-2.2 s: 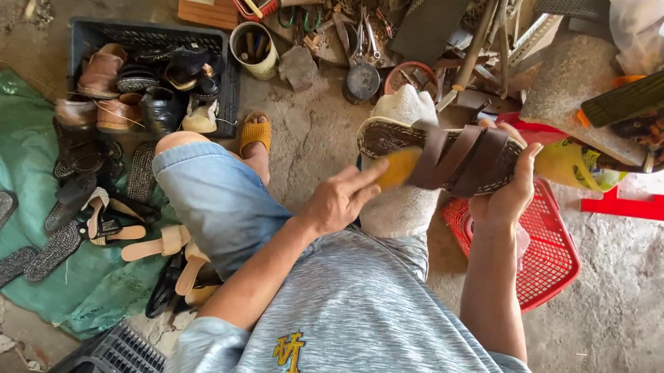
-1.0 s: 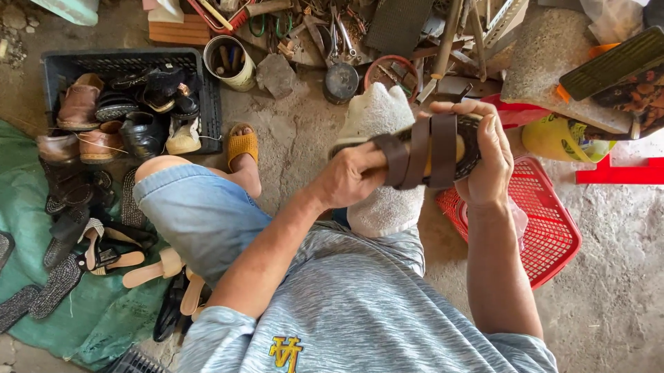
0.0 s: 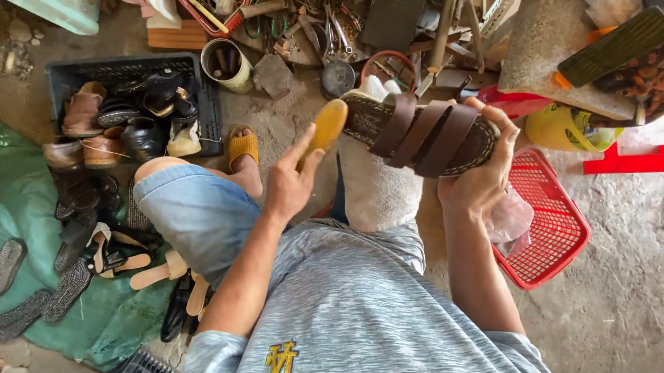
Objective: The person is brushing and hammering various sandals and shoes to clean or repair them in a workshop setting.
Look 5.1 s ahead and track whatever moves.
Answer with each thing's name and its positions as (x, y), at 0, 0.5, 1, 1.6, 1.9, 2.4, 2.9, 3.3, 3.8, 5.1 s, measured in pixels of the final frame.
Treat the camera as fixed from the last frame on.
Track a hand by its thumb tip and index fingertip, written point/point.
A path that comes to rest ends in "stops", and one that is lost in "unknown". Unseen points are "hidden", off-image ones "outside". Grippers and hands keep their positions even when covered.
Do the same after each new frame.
brown three-strap sandal: (417, 135) (397, 150) (440, 95) (453, 82) (444, 89) (433, 147) (414, 148) (405, 146) (415, 130) (341, 125)
yellow wooden shoe brush: (325, 130) (356, 132) (400, 204) (401, 178) (383, 158) (411, 165) (349, 107) (350, 97) (361, 153) (263, 164)
left hand: (325, 157)/(319, 128) (347, 156)/(341, 126) (379, 221)/(388, 190) (373, 201)/(379, 169) (371, 201)/(374, 174) (366, 198)/(357, 166) (333, 156)/(328, 124) (322, 129)/(325, 106) (339, 168)/(357, 176) (265, 173)/(262, 177)
right hand: (519, 134)/(485, 112) (437, 160)/(418, 162) (467, 132)/(433, 109) (455, 124)/(421, 96) (442, 125)/(405, 103) (421, 202)/(413, 167) (420, 222)/(418, 169) (423, 213)/(417, 163) (410, 199)/(407, 168) (300, 168)/(296, 135)

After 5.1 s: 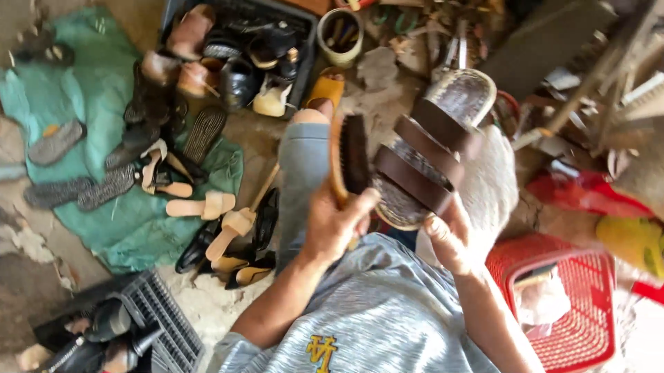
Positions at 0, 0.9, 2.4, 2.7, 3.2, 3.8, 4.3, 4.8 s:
brown three-strap sandal: (431, 150) hidden (244, 20) stops
yellow wooden shoe brush: (348, 161) (224, 123) (81, 217) (35, 252) (245, 66) (261, 73) stops
dark two-strap sandal with white stitching: (150, 104) hidden (178, 175) (198, 189) (488, 200) (487, 190) (487, 212) (503, 221)
gray rubber mallet with wooden handle: (272, 174) (272, 174) (272, 174) (272, 174) (272, 174) (272, 174) (272, 174) (217, 89)
left hand: (377, 190)/(368, 190) (238, 130)/(238, 136) (107, 194)/(98, 193) (74, 211)/(71, 222) (260, 88)/(250, 84) (272, 162)/(262, 155) (274, 159)/(269, 151) (252, 124)/(254, 113)
right hand: (421, 204)/(427, 167) (424, 154)/(431, 140) (418, 184)/(427, 165) (340, 233)/(375, 157) (521, 236)/(520, 233) (496, 218)/(530, 201) (484, 229)/(499, 229) (489, 235)/(552, 200)

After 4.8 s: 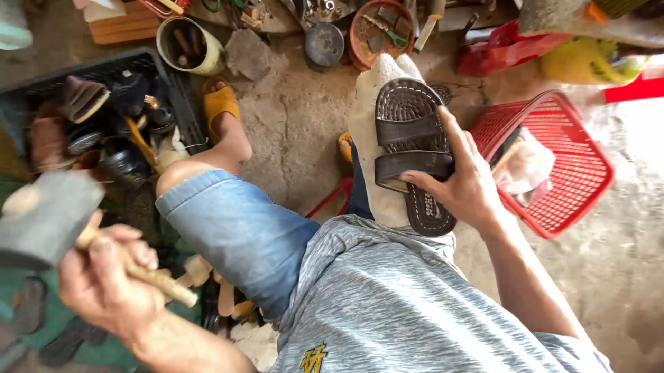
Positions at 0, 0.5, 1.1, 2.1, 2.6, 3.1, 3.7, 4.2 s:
dark two-strap sandal with white stitching: (415, 155) (423, 155) (418, 121) (432, 89) (448, 64) (461, 65) (494, 69) (490, 114)
gray rubber mallet with wooden handle: (57, 223) (357, 81) (339, 94) (395, 128) (361, 139) (395, 150) (380, 144) (358, 122)
left hand: (109, 237)/(111, 219) (362, 113)/(365, 117) (357, 116)/(353, 129) (388, 151)/(387, 139) (369, 164)/(367, 166) (383, 178)/(380, 151) (377, 175)/(377, 159) (352, 163)/(350, 146)
right hand: (410, 177)/(444, 109) (411, 176)/(451, 108) (407, 134)/(455, 67) (443, 83)/(466, 58) (462, 47)/(485, 27) (471, 61)/(471, 51) (494, 85)/(501, 75) (464, 137)/(482, 124)

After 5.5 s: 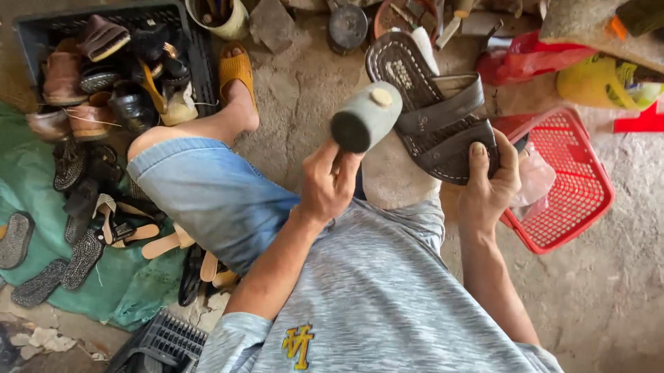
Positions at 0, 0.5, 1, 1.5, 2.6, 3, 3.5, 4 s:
dark two-strap sandal with white stitching: (431, 109) (431, 112) (431, 90) (451, 65) (477, 81) (551, 69) (412, 129) (416, 123)
gray rubber mallet with wooden handle: (365, 119) (395, 133) (385, 99) (381, 114) (376, 140) (331, 82) (392, 33) (391, 85)
left hand: (352, 155)/(352, 145) (382, 152)/(376, 141) (376, 125)/(373, 112) (369, 139)/(366, 127) (367, 157)/(364, 154) (330, 113)/(338, 119) (377, 66)/(379, 66) (380, 112)/(379, 102)
right hand: (477, 147)/(487, 134) (424, 103)/(442, 68) (437, 68)/(455, 63) (463, 40)/(482, 45) (479, 75)/(515, 59) (505, 81)/(524, 69) (421, 171)/(412, 149) (413, 167)/(403, 145)

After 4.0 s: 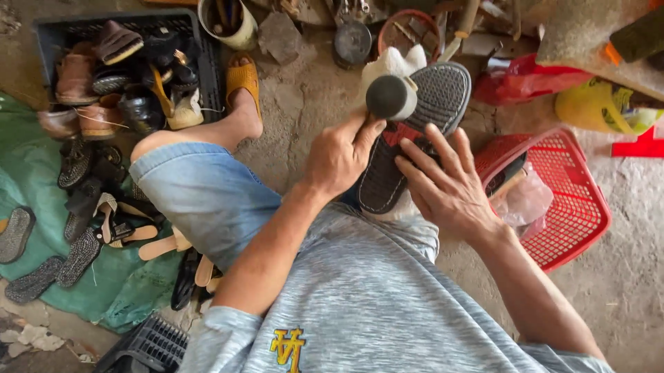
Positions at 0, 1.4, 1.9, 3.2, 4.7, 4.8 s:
dark two-strap sandal with white stitching: (413, 137) (460, 73) (464, 109) (419, 110) (439, 72) (442, 69)
gray rubber mallet with wooden handle: (390, 99) (371, 163) (369, 139) (387, 131) (368, 143) (370, 162)
left hand: (379, 124)/(378, 115) (356, 173)/(361, 161) (359, 161)/(359, 137) (369, 151)/(367, 149) (357, 161)/(358, 149) (355, 174)/(357, 167)
right hand: (409, 179)/(400, 157) (518, 50)/(521, 42) (535, 91)/(526, 83) (426, 145)/(429, 155) (445, 58)/(460, 58) (447, 63)/(462, 65)

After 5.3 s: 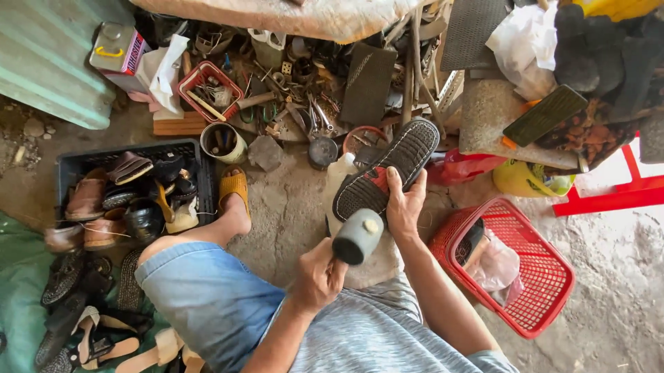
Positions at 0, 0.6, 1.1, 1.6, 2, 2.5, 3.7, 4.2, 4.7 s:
yellow wooden shoe brush: (164, 202) (164, 202) (164, 202) (164, 202) (164, 202) (164, 202) (153, 200) (132, 251) (357, 246)
dark two-strap sandal with white stitching: (387, 171) (385, 172) (393, 175) (391, 172) (384, 184) (387, 188) (372, 179) (374, 191) (378, 216)
gray rubber mallet with wooden handle: (357, 238) (347, 227) (330, 243) (352, 243) (355, 225) (137, 271) (211, 268) hidden hidden
left hand: (346, 253)/(346, 252) (340, 237)/(340, 239) (320, 263)/(322, 267) (340, 258)/(344, 245) (346, 244)/(347, 241) (159, 287)/(170, 289) (179, 204)/(160, 207) (163, 298)/(163, 285) (322, 287)/(325, 244)
right hand: (386, 165)/(397, 167) (392, 183)/(397, 178) (396, 167)/(399, 177) (410, 162)/(404, 174) (410, 175)/(400, 196) (404, 165)/(399, 170) (374, 154)/(379, 156) (381, 172)/(381, 187) (378, 193)/(380, 210)

